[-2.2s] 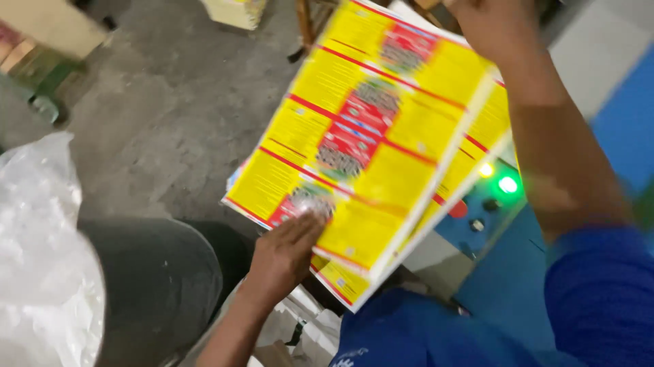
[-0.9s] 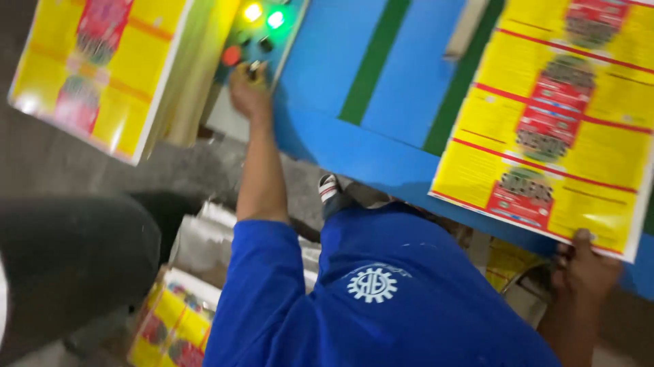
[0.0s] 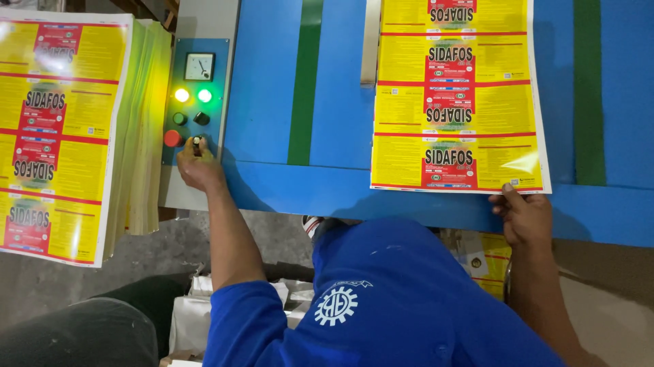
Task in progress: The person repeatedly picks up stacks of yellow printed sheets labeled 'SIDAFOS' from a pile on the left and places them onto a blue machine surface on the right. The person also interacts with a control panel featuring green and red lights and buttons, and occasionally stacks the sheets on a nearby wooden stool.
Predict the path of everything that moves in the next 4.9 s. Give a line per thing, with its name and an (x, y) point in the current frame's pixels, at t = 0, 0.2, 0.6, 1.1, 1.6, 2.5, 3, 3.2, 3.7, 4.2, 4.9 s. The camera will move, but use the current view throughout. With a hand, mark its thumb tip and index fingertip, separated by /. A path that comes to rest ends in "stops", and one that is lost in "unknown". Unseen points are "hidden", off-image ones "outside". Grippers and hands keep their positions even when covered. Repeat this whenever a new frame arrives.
yellow SIDAFOS printed sheet: (451, 83) (450, 78) (450, 60) (450, 35) outside outside outside outside outside outside outside
right hand: (506, 185)/(508, 177) (509, 181)/(511, 172) (505, 161)/(507, 152) (505, 131)/(504, 125) (513, 161)/(515, 153) (515, 163)/(518, 160) (513, 163)/(518, 159) (512, 168)/(517, 165) (470, 103)/(495, 86) (445, 80)/(477, 50) (439, 66)/(472, 35)

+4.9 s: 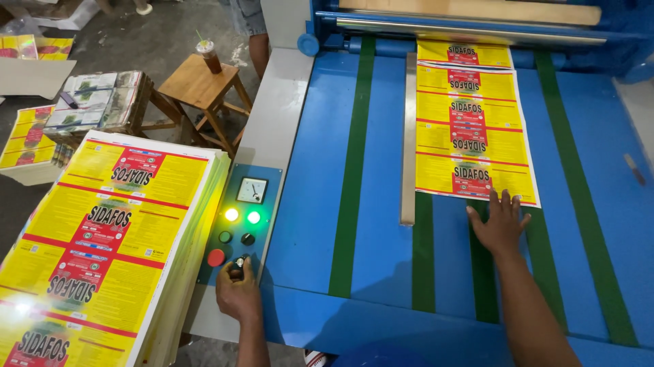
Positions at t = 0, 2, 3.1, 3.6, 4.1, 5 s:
yellow SIDAFOS printed sheet: (468, 126) (470, 100) (470, 100) hidden hidden hidden
yellow SIDAFOS printed sheet: (90, 250) (98, 279) (498, 198) (485, 177) (483, 157) (478, 149)
yellow SIDAFOS printed sheet: hidden outside outside hidden hidden (379, 205)
small black control knob: (238, 266) (245, 245) stops
left hand: (248, 260)/(234, 265) (172, 354)/(171, 345) (128, 345)/(99, 347) unknown
right hand: (468, 210)/(495, 189) (388, 290)/(397, 257) (529, 302)/(530, 295) (509, 258)/(507, 250) (504, 232)/(498, 229) (458, 278)/(454, 276)

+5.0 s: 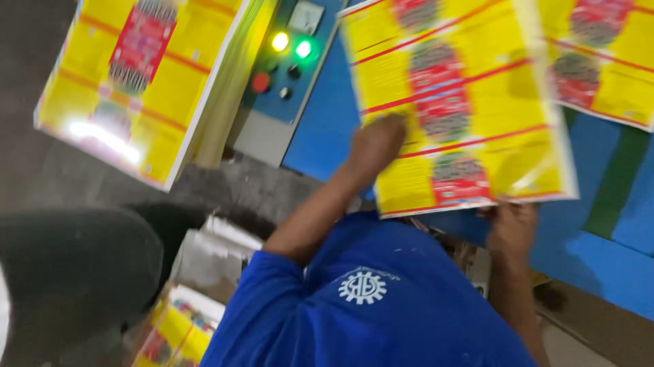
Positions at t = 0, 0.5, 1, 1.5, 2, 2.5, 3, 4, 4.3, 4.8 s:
yellow SIDAFOS printed sheet: (441, 92) (556, 133) (582, 158) (605, 153) (624, 126) outside outside outside outside hidden
yellow SIDAFOS printed sheet: (141, 43) (141, 43) (141, 43) (141, 43) (141, 43) (149, 49) (196, 78) (547, 129) (590, 155) (587, 120)
yellow SIDAFOS printed sheet: hidden hidden hidden hidden hidden hidden (109, 74) (109, 74) (167, 52) (186, 52)
small black control knob: (285, 93) (284, 99) (287, 102) (287, 103) (295, 102) stops
left hand: (401, 134)/(402, 121) (295, 94)/(280, 95) (298, 99)/(283, 100) (295, 100)/(283, 99) (253, 124)/(243, 117) (177, 189)/(135, 178) (254, 158)/(253, 161) (209, 156)/(160, 140) (191, 173)/(159, 167) (207, 142)/(197, 151)
right hand: (500, 195)/(496, 192) (577, 264)/(582, 257) (567, 283)/(572, 282) (566, 275)/(570, 274) (564, 242)/(567, 237) (586, 171)/(586, 166) (495, 190)/(495, 179) (554, 240)/(556, 234) (582, 270)/(587, 265) (569, 224)/(573, 217)

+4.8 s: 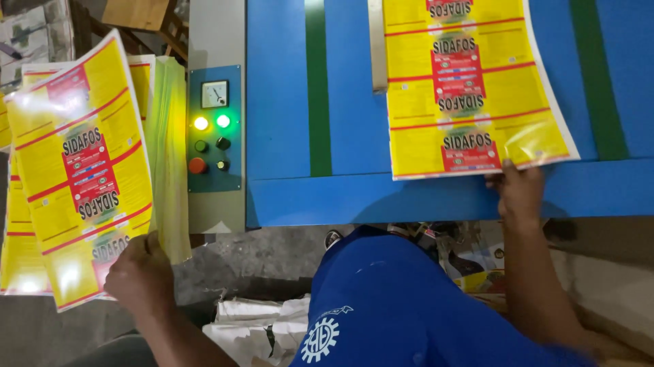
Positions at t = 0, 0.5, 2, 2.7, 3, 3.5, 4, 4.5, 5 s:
yellow SIDAFOS printed sheet: (457, 74) (440, 13) (440, 13) hidden hidden hidden hidden hidden hidden
yellow SIDAFOS printed sheet: (90, 171) (123, 166) (460, 108) (451, 60) (448, 27) outside outside outside hidden
yellow SIDAFOS printed sheet: (20, 245) (20, 245) (20, 245) (20, 245) (70, 169) (72, 175) (209, 161) (373, 89) (464, 65)
left hand: (155, 235)/(149, 247) (209, 204)/(208, 208) (229, 152)/(217, 154) (155, 227)/(123, 229) (150, 268)/(124, 278) (137, 274)/(131, 279) (299, 167)/(294, 174) (298, 155)/(286, 141) (168, 244)/(156, 256)
right hand: (507, 159)/(507, 151) (483, 135)/(480, 132) (546, 208)/(546, 205) (506, 155)/(505, 149) (499, 108)/(495, 103) (479, 140)/(480, 129) (351, 193)/(344, 173) (451, 163)/(445, 165) (514, 161)/(514, 155)

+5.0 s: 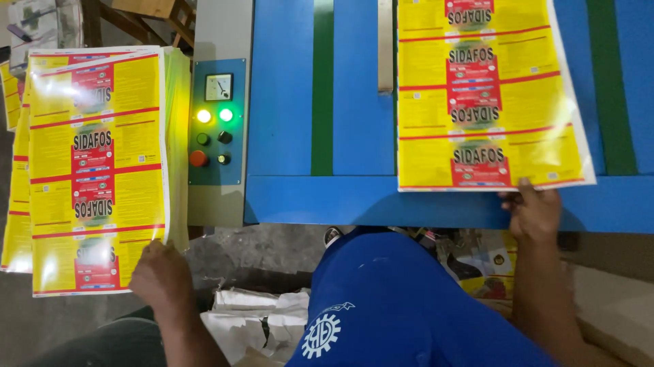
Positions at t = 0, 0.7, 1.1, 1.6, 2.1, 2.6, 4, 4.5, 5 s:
yellow SIDAFOS printed sheet: (472, 84) (448, 6) (448, 6) hidden hidden hidden hidden hidden hidden
yellow SIDAFOS printed sheet: (93, 173) (199, 148) (283, 140) (439, 99) (465, 99) (462, 26) (462, 26) hidden hidden
yellow SIDAFOS printed sheet: hidden (59, 174) (59, 174) (59, 174) (82, 163) (109, 167) (480, 116) (473, 78) (469, 38)
yellow SIDAFOS printed sheet: hidden hidden hidden hidden hidden (39, 222) (82, 166) (95, 163) (169, 148)
left hand: (169, 243)/(157, 254) (273, 186)/(269, 189) (399, 145)/(382, 131) (171, 224)/(107, 236) (131, 260)/(137, 266) (173, 214)/(172, 218) (149, 258)/(133, 267) (145, 237)/(140, 249) (259, 183)/(259, 186)
right hand: (522, 177)/(521, 171) (446, 153)/(444, 145) (399, 181)/(397, 178) (523, 187)/(525, 182) (521, 194)/(523, 187) (510, 145)/(507, 142) (542, 215)/(543, 206) (522, 163)/(523, 154) (437, 176)/(435, 164)

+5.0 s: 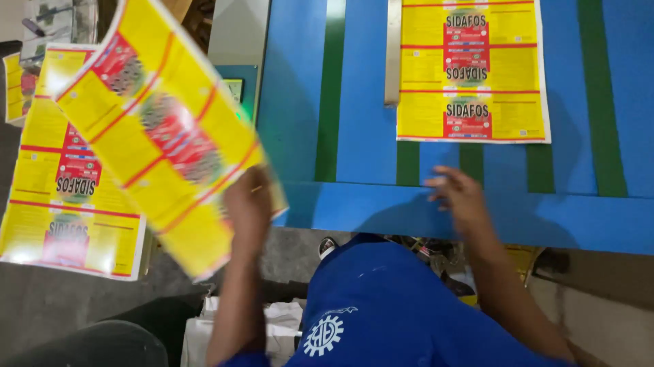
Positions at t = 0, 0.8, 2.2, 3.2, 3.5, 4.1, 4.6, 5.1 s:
yellow SIDAFOS printed sheet: (179, 138) (413, 110) (396, 53) (396, 53) (396, 53) hidden hidden hidden
yellow SIDAFOS printed sheet: (80, 158) (80, 158) (35, 194) (385, 129) (465, 154) (484, 123) (456, 45) (456, 45)
yellow SIDAFOS printed sheet: hidden hidden (26, 249) (26, 249) (78, 149) (82, 141) (90, 153) (288, 174)
left hand: (263, 179)/(263, 182) (183, 216)/(164, 210) (157, 246)/(154, 237) (167, 250)/(125, 249) (132, 253)/(133, 262) (133, 241)/(129, 254) (153, 238)/(154, 237) (390, 211)/(381, 187)
right hand: (437, 182)/(436, 170) (506, 198)/(504, 195) (492, 183)/(489, 175) (481, 212)/(479, 208) (535, 239)/(536, 231) (518, 176)/(517, 167) (495, 176)/(490, 172) (387, 220)/(383, 212)

